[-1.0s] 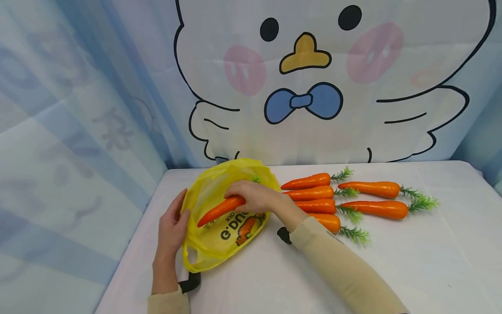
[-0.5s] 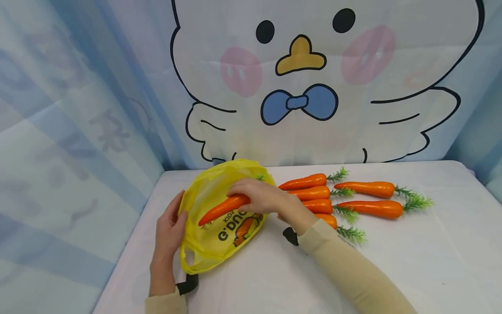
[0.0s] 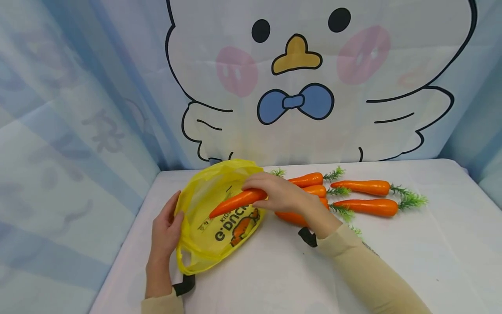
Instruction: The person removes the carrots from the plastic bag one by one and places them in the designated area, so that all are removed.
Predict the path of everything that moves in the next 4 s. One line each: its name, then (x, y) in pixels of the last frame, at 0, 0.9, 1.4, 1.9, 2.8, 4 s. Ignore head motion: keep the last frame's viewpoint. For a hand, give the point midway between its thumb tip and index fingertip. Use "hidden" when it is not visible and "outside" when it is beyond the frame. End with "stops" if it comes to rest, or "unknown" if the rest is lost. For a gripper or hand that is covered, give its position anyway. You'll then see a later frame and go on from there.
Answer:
orange toy carrot with green leaves: (240, 200) (290, 194) (313, 193) (340, 199) (372, 218) (379, 226)
right hand: (249, 198) (298, 194) (325, 195) (347, 200) (380, 221) (384, 228)

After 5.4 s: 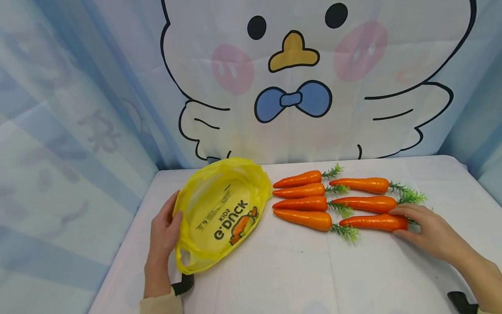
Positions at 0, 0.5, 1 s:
right hand: (391, 223) (393, 221) (393, 211)

